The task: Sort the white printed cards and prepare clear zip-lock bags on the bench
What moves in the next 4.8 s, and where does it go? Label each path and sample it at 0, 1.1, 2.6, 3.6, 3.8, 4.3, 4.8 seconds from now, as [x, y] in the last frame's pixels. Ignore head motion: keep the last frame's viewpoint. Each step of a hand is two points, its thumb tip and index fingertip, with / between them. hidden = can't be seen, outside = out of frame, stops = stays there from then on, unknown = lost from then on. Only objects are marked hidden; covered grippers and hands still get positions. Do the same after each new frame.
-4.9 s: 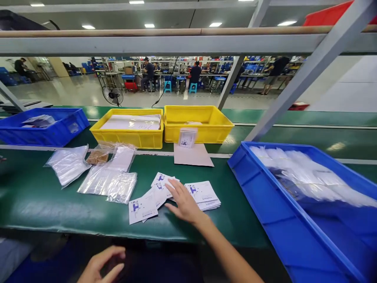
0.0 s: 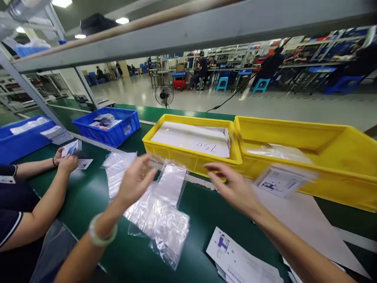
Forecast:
large clear zip-lock bag: [171, 182] [170, 188] [162, 210] [179, 186] [155, 194] [61, 201] [135, 180]
bundle of small clear bags: [170, 185] [169, 196] [160, 220] [180, 193] [205, 165] [192, 219] [164, 218]
left hand: [157, 173]/[155, 165] [167, 175]/[161, 177] [168, 194]/[163, 199] [154, 214]/[153, 216] [130, 218]/[129, 222] [59, 223]/[56, 228] [122, 202]/[128, 204]
right hand: [200, 175]/[194, 169] [205, 176]/[192, 174] [190, 202]/[181, 189] [213, 174]/[209, 179] [237, 152]/[233, 157] [167, 196]/[168, 197] [130, 189]/[131, 188]

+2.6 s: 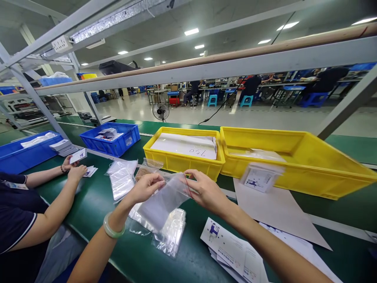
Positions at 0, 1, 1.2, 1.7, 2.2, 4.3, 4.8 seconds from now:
thick stack of white printed cards: [300, 252] [300, 252] [300, 252] [300, 252] [300, 252] [300, 252] outside
large clear zip-lock bag: [163, 201] [176, 182] [156, 192] [76, 201] [139, 183] [140, 169] [140, 169]
bundle of small clear bags: [161, 204] [176, 182] [192, 159] [188, 207] [165, 210] stops
left hand: [167, 182]/[164, 188] [157, 201]/[156, 205] [138, 205]/[137, 211] [78, 215]/[75, 220] [131, 196]/[134, 199] unknown
right hand: [184, 189]/[177, 180] [195, 161]/[194, 167] [208, 146]/[208, 151] [167, 190]/[168, 190] [137, 186]/[136, 188] [226, 222]/[219, 198] outside/[325, 260]

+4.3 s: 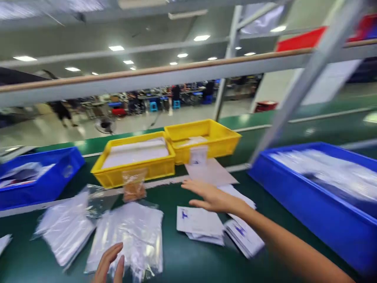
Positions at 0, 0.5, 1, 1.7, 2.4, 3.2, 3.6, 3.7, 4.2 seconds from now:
stack of white printed cards: [200, 223] [205, 225] [202, 225] [205, 224] [205, 224] [205, 224] [208, 215] [204, 205] [200, 206]
thick stack of white printed cards: [242, 224] [252, 221] [248, 220] [275, 231] [297, 244] [271, 260] [249, 251] [237, 244] [215, 231]
right hand: [190, 207]/[180, 190] [247, 210]/[243, 196] [231, 194]/[234, 195] [266, 225]/[256, 220] [293, 250]/[292, 245] [270, 281]/[258, 266] [249, 267]/[237, 258] [232, 249]/[225, 244] [213, 209]/[216, 200]

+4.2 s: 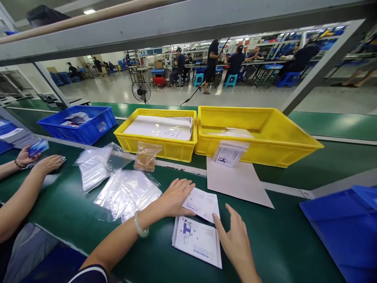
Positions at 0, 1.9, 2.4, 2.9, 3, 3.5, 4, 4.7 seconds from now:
small clear zip-lock bag: hidden hidden [182, 189] [167, 218] [160, 218] [170, 220] [172, 219] [191, 256]
single white printed card: hidden hidden hidden [189, 237] [196, 233] [204, 244] [193, 246] [192, 261]

